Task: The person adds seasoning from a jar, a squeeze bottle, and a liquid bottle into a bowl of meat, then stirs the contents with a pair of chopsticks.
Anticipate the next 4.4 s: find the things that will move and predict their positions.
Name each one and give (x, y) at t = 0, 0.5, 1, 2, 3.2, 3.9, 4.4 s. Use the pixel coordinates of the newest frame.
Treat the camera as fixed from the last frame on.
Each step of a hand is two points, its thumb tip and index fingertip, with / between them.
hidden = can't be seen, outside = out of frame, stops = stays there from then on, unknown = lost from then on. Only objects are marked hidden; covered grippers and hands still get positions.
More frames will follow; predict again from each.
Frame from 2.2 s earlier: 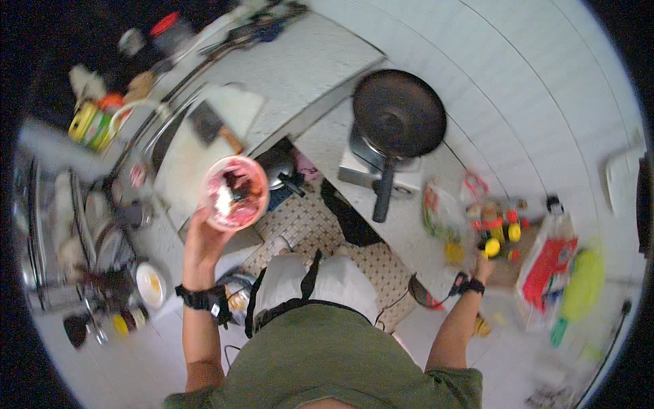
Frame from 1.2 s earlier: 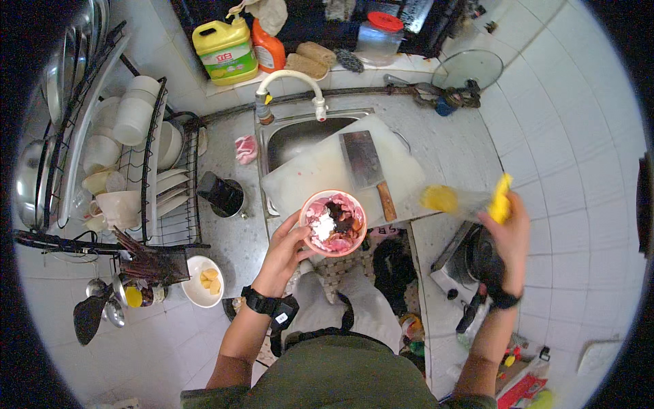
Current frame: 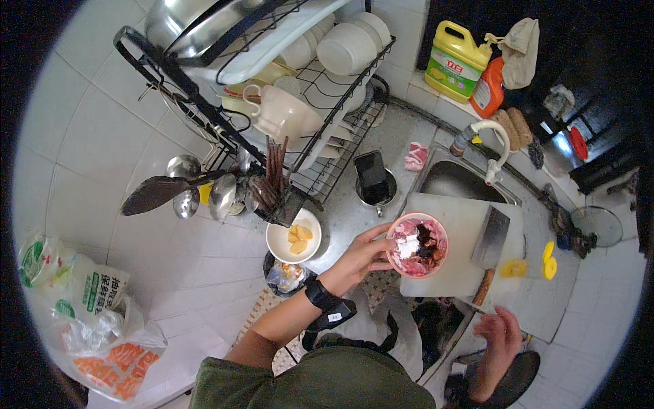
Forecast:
pink bowl of meat: (417, 245) (395, 257) (414, 260) (350, 245) (453, 235) (454, 238) (463, 240)
pair of brown chopsticks: hidden hidden hidden hidden (526, 263) (524, 261) (496, 257)
left hand: (394, 243)/(398, 227) (371, 254)/(381, 236) (394, 251)/(405, 238) (333, 224)/(346, 224) (435, 236)/(434, 219) (436, 234)/(437, 219) (446, 240)/(446, 222)
right hand: (495, 319)/(496, 308) (548, 395)/(550, 389) unknown

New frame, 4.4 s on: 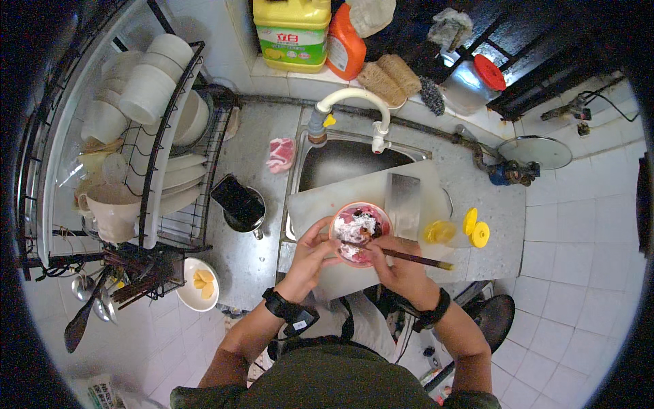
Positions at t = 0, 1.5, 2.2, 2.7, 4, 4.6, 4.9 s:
pink bowl of meat: (361, 233) (360, 198) (365, 206) (370, 218) (369, 225) (367, 225) (368, 231)
pair of brown chopsticks: (401, 255) (419, 187) (416, 230) (446, 215) (441, 235) (432, 231) (445, 237)
left hand: (341, 242)/(337, 218) (345, 207)/(339, 188) (345, 215)/(337, 195) (347, 222)/(343, 200) (349, 231)/(345, 207) (343, 232)/(342, 207) (339, 230)/(342, 207)
right hand: (382, 246)/(381, 247) (397, 189)/(394, 190) (398, 220)/(396, 220) (420, 212)/(414, 215) (407, 223)/(405, 224) (416, 220)/(411, 222) (418, 237)/(414, 241)

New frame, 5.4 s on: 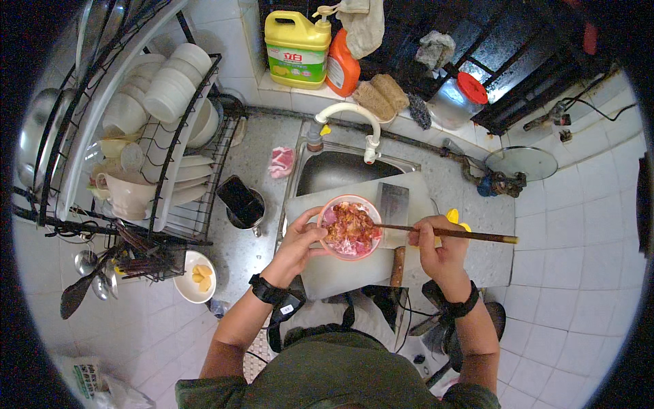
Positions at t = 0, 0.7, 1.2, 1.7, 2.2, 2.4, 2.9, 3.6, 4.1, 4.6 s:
pink bowl of meat: (349, 227) (354, 230) (355, 229) (355, 229) (360, 232) (353, 228) (358, 238) stops
pair of brown chopsticks: (445, 232) (438, 238) (412, 256) (427, 240) (432, 225) (417, 242) (418, 228) (416, 254) (425, 233) (431, 228)
left hand: (328, 230)/(327, 208) (334, 233)/(331, 213) (332, 232)/(331, 214) (333, 229)/(333, 211) (335, 231)/(337, 210) (330, 229)/(330, 210) (337, 238)/(338, 217) stops
right hand: (418, 225)/(414, 229) (407, 230)/(406, 232) (383, 244)/(383, 245) (399, 235)/(396, 240) (394, 228)/(395, 227) (386, 243)/(389, 244) (378, 226)/(379, 227) (387, 238)/(384, 239) (400, 229)/(395, 232) (396, 226)/(393, 229)

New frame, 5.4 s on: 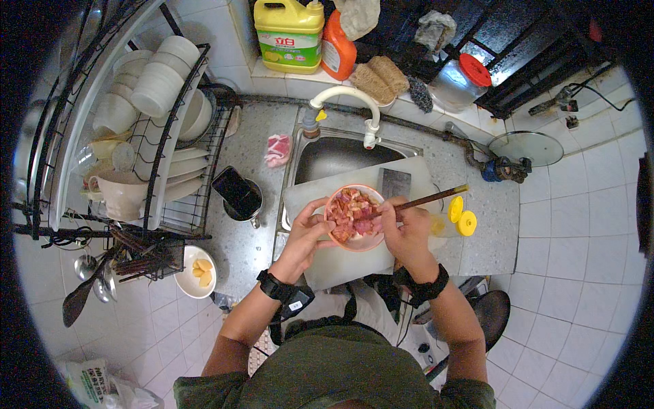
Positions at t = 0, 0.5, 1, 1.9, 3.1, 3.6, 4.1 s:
pair of brown chopsticks: (419, 201) (419, 229) (415, 237) (417, 238) (400, 230) (446, 246) (415, 243)
right hand: (387, 207)/(384, 210) (383, 223)/(383, 224) (385, 227)/(383, 227) (391, 225)/(389, 227) (384, 223)/(381, 224) (404, 235)/(402, 237) (392, 230)/(389, 232)

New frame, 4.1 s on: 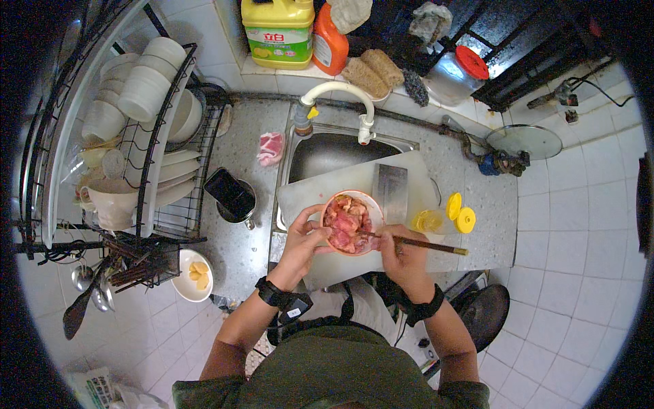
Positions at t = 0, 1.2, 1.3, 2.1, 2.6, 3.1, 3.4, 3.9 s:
pink bowl of meat: (352, 223) (353, 228) (352, 226) (360, 228) (367, 231) (358, 227) stops
pair of brown chopsticks: (414, 242) (436, 234) (428, 245) (415, 253) (428, 247) (431, 254) (435, 248) (430, 230)
left hand: (330, 228)/(324, 206) (333, 233)/(330, 211) (332, 232)/(329, 210) (337, 231)/(335, 207) (342, 232)/(342, 208) (335, 230)/(334, 207) (340, 230)/(338, 207) (341, 234)/(338, 212)
right hand: (390, 229)/(387, 231) (406, 228)/(399, 232) (393, 238)/(388, 239) (387, 246)/(387, 248) (392, 246)/(391, 245) (386, 243)/(386, 241) (391, 233)/(390, 232) (380, 234)/(381, 231)

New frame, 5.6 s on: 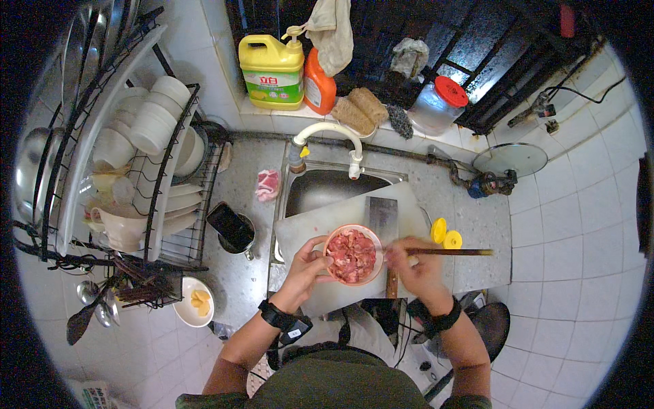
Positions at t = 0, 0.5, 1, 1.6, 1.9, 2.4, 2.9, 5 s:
pair of brown chopsticks: (434, 252) (409, 240) (425, 245) (422, 260) (414, 265) (422, 267) (416, 279) (407, 258)
right hand: (389, 247)/(386, 248) (375, 245)/(374, 242) (390, 245)/(390, 248) (381, 257)/(381, 255) (383, 255)/(382, 255) (387, 259)/(384, 259) (379, 264)/(378, 263) (378, 259)/(378, 257)

